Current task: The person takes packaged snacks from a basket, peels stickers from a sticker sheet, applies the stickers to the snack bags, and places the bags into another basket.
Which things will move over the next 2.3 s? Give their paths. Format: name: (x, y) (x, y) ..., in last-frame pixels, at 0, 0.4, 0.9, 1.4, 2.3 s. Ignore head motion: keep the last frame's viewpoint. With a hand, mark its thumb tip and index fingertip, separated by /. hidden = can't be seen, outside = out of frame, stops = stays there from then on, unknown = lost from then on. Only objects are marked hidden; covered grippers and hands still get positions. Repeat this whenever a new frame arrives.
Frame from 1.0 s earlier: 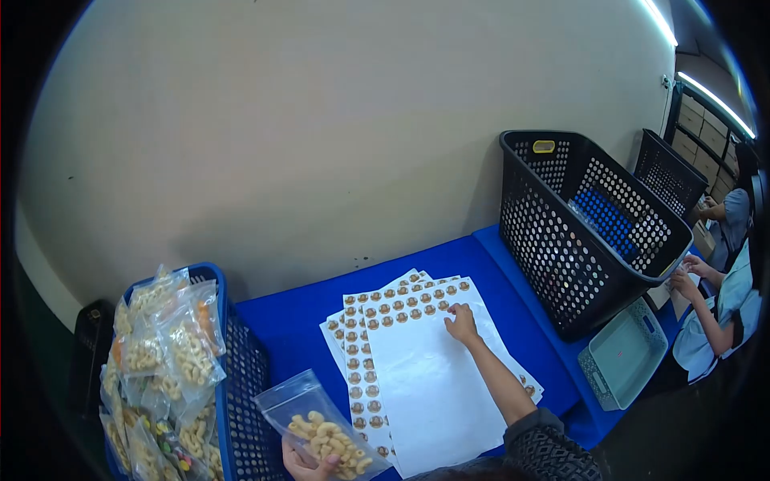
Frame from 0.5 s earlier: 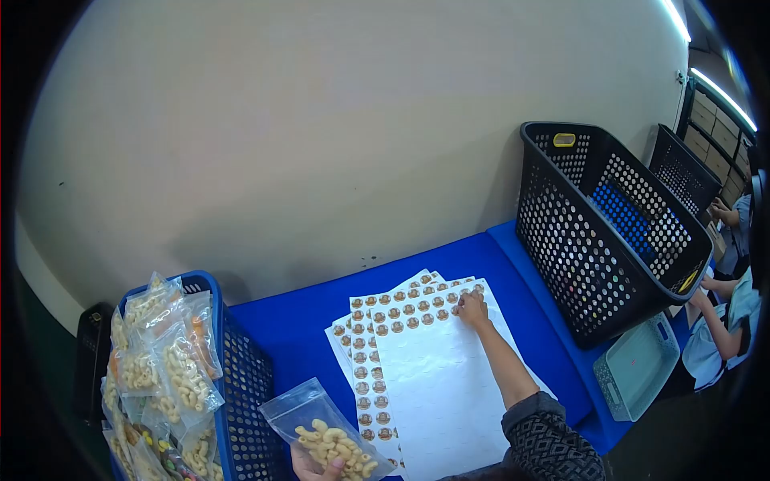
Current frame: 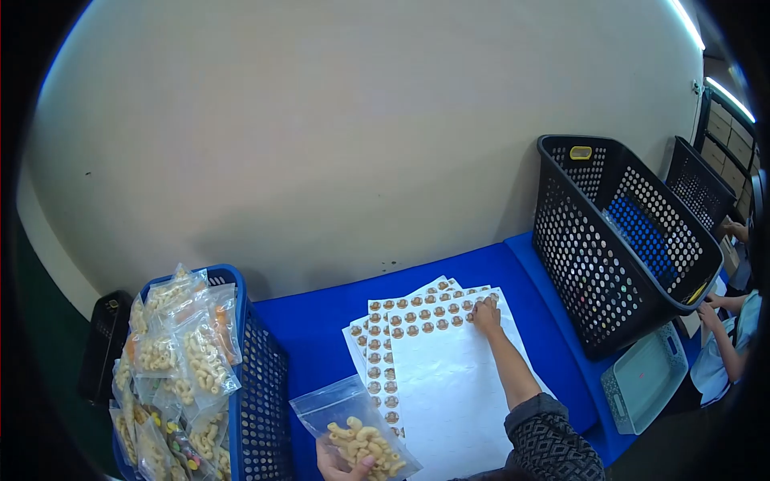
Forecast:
clear zip bag of macaroni-shaped snacks: (356, 435) (354, 438) (363, 450) (363, 476) (370, 479)
round brown logo sticker: (470, 316) (471, 318) (425, 431) outside outside
left hand: (371, 456)/(337, 428) (372, 457)/(337, 433) (391, 472)/(345, 444) outside/(350, 470) outside/(357, 476)
right hand: (472, 314)/(476, 309) (474, 318)/(477, 309) (434, 416)/(434, 411) outside outside

